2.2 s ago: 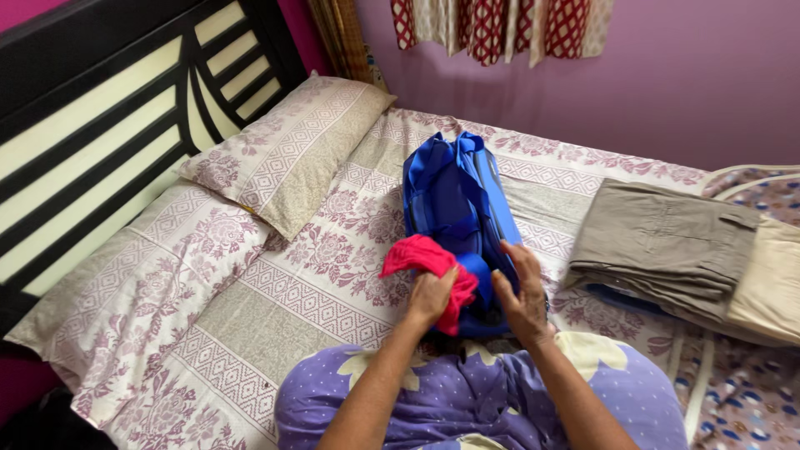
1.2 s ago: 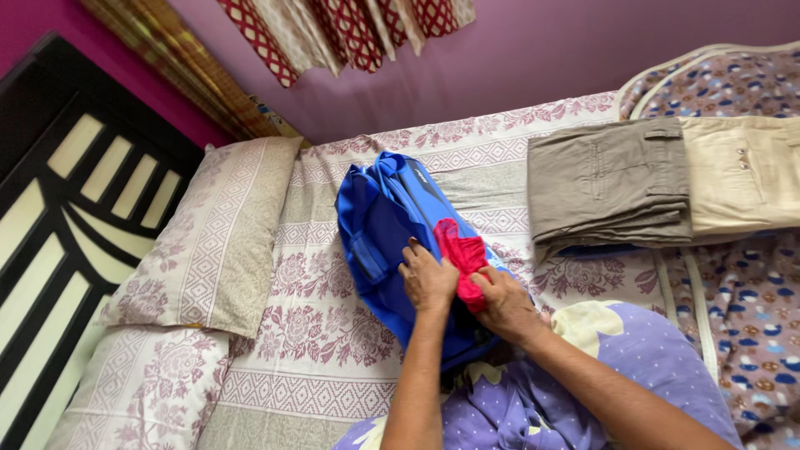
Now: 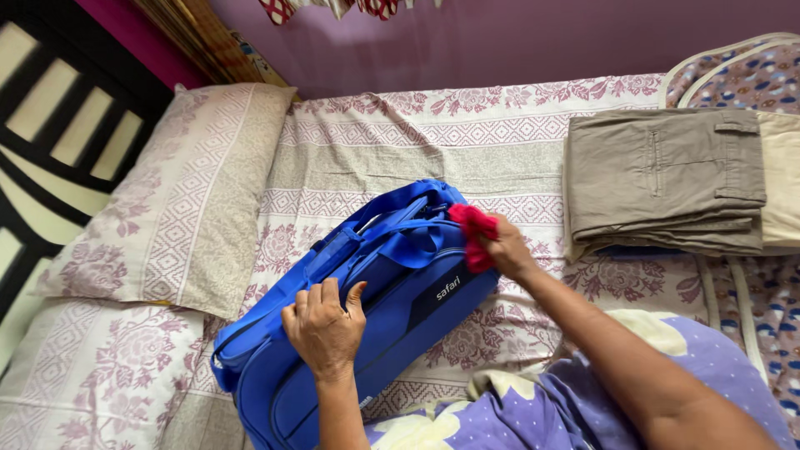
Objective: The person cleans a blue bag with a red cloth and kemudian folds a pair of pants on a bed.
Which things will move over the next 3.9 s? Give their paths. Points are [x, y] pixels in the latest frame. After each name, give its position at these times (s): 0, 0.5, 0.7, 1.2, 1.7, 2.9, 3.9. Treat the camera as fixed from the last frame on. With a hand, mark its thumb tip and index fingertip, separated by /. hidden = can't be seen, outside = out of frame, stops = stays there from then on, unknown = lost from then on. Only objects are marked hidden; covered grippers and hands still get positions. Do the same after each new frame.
blue duffel bag: [356, 312] [363, 298] [354, 308] [357, 318] [359, 321] [357, 312] [361, 312]
red cloth: [475, 231] [462, 204] [479, 211] [513, 228] [387, 323] [367, 347] [434, 346]
left hand: [363, 278]/[335, 291] [370, 282]/[339, 298] [369, 283]/[336, 297] [351, 290]/[325, 307] [355, 292]/[330, 307] [319, 322]/[304, 319] [313, 311]/[300, 312]
right hand: [471, 233]/[468, 230] [462, 202]/[450, 181] [472, 199]/[465, 196] [515, 236]/[519, 221] [375, 384]/[353, 357] [360, 420]/[325, 398] [451, 383]/[419, 396]

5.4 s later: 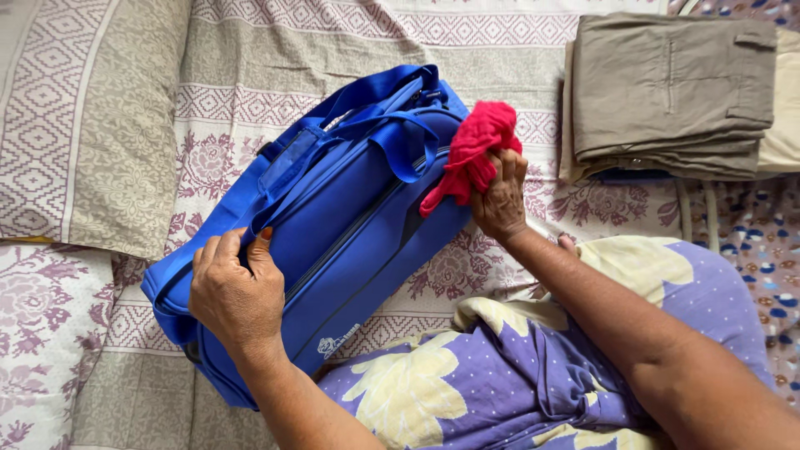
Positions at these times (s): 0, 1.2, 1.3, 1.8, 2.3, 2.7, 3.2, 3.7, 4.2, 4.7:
blue duffel bag: [325, 238] [306, 247] [297, 249] [280, 266] [291, 254] [293, 249] [308, 247] [324, 245] [322, 242] [329, 221]
red cloth: [475, 150] [315, 310] [283, 325] [324, 367] [358, 336] [278, 279] [442, 118] [416, 117] [400, 136] [399, 201]
left hand: [268, 222]/[249, 233] [257, 243]/[242, 257] [252, 242]/[240, 255] [241, 240]/[232, 256] [232, 256]/[235, 261] [158, 270]/[224, 252] [244, 237]/[233, 266] [237, 235]/[237, 275] [265, 254]/[232, 262] [265, 262]/[229, 266]
right hand: [471, 185]/[483, 150] [339, 378]/[298, 369] [338, 377]/[301, 374] [369, 378]/[349, 384] [390, 342]/[374, 339] [305, 289]/[256, 277] [414, 166]/[415, 137] [427, 154]/[427, 107] [367, 225]/[355, 184] [417, 234]/[399, 199]

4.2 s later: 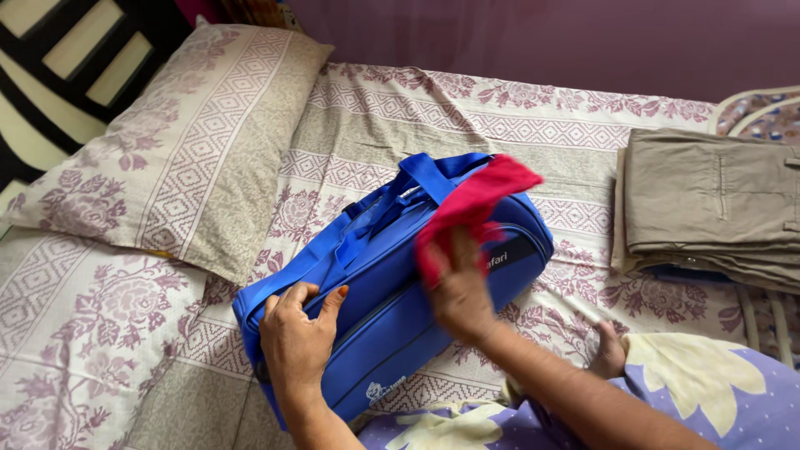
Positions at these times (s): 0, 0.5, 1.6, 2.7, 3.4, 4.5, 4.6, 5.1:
blue duffel bag: [394, 288] [403, 270] [390, 269] [403, 259] [417, 200] [406, 226] [402, 223] [398, 237]
red cloth: [472, 206] [462, 262] [467, 230] [528, 189] [462, 203] [407, 349] [399, 342] [414, 368]
left hand: [346, 289]/[317, 292] [346, 296]/[314, 296] [312, 279]/[311, 281] [319, 304]/[306, 319] [349, 263]/[368, 275] [395, 278]/[373, 256] [391, 276]/[374, 259] [371, 271]/[369, 268]
right hand: [432, 279]/[428, 242] [475, 296]/[462, 261] [466, 273]/[445, 254] [530, 187]/[535, 177] [437, 249]/[438, 236] [429, 341]/[417, 336] [409, 331]/[401, 322] [448, 365]/[429, 363]

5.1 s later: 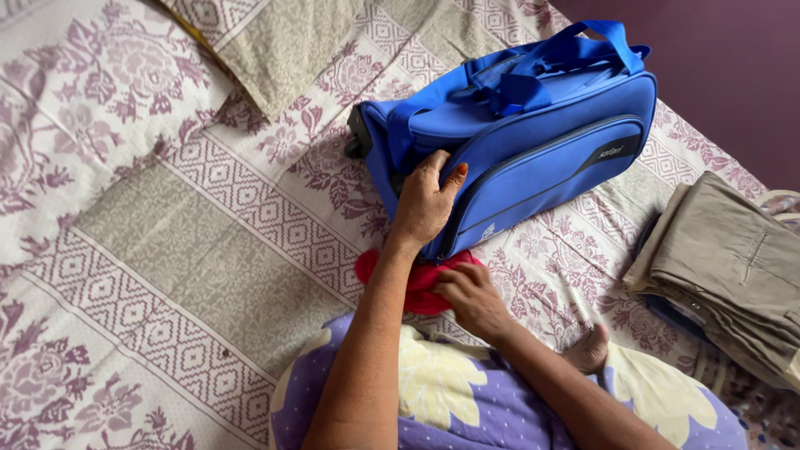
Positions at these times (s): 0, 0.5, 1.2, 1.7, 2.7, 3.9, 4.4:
blue duffel bag: [512, 144] [549, 131] [556, 139] [536, 142] [562, 140] [548, 134] [509, 179]
red cloth: [422, 283] [475, 210] [501, 191] [624, 177] [492, 182] [581, 230] [705, 189]
left hand: [469, 162]/[454, 162] [463, 143]/[435, 170] [502, 176]/[450, 139] [487, 171]/[440, 138] [486, 159]/[461, 141] [483, 157]/[461, 148] [478, 178]/[466, 173]
right hand: [455, 294]/[441, 283] [463, 214]/[487, 182] [487, 189]/[502, 160] [615, 174]/[639, 171] [459, 201]/[490, 167] [596, 245]/[618, 203] [687, 213]/[729, 208]

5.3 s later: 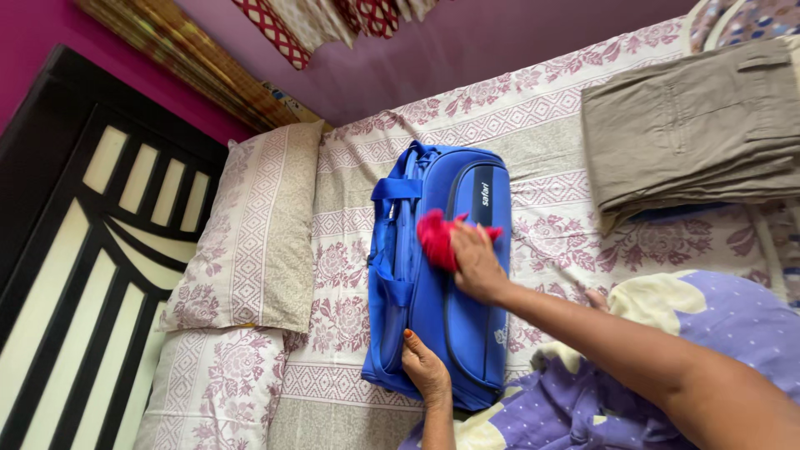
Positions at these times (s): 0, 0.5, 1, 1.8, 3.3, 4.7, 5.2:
blue duffel bag: [440, 275] [455, 268] [443, 277] [432, 281] [422, 288] [429, 272] [435, 270]
red cloth: [444, 239] [440, 261] [453, 175] [439, 237] [466, 181] [489, 251] [456, 247]
left hand: [407, 331]/[424, 343] [479, 299]/[461, 255] [484, 198]/[471, 166] [466, 272]/[456, 244] [494, 211]/[490, 179] [499, 297]/[503, 275] [465, 294]/[472, 257]
right hand: [461, 267]/[451, 233] [476, 246]/[459, 227] [482, 242]/[481, 228] [492, 279]/[492, 279] [513, 232]/[498, 241] [535, 216]/[514, 216] [535, 219]/[512, 221]

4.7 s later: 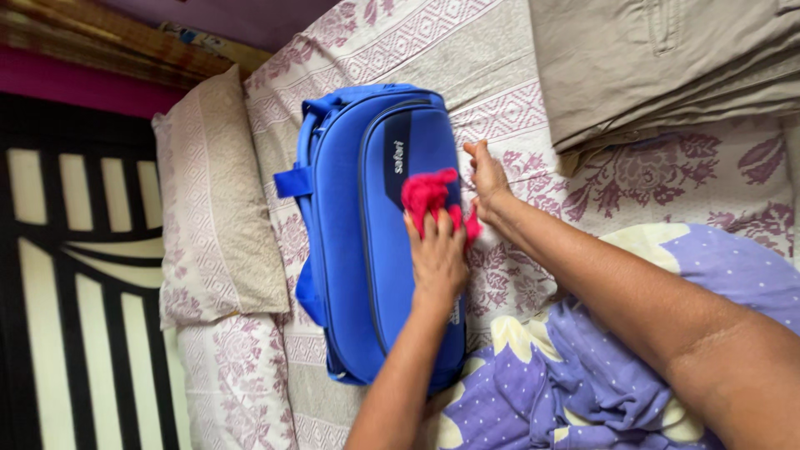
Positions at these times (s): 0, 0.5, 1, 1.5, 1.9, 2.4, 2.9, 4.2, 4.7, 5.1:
blue duffel bag: [385, 238] [388, 235] [388, 234] [392, 225] [387, 227] [387, 223] [389, 223] [342, 302] [312, 324] [315, 317]
red cloth: [435, 202] [390, 215] [380, 217] [387, 301] [389, 259] [460, 273] [436, 144] [333, 284] [313, 98] [320, 232]
left hand: [457, 250]/[457, 225] [414, 262]/[408, 221] [401, 258]/[391, 218] [412, 335]/[398, 297] [416, 300]/[412, 264] [468, 338]/[468, 310] [453, 197]/[450, 157] [358, 306]/[341, 303] [332, 315]/[309, 315] [330, 310]/[309, 298]
right hand: [483, 141]/[464, 144] [479, 148]/[460, 153] [473, 151]/[457, 155] [471, 155]/[459, 159] [468, 159]/[459, 158] [466, 161]/[457, 157] [478, 146]/[466, 141] [351, 307]/[338, 291] [324, 103]/[322, 94] [343, 256]/[332, 237]

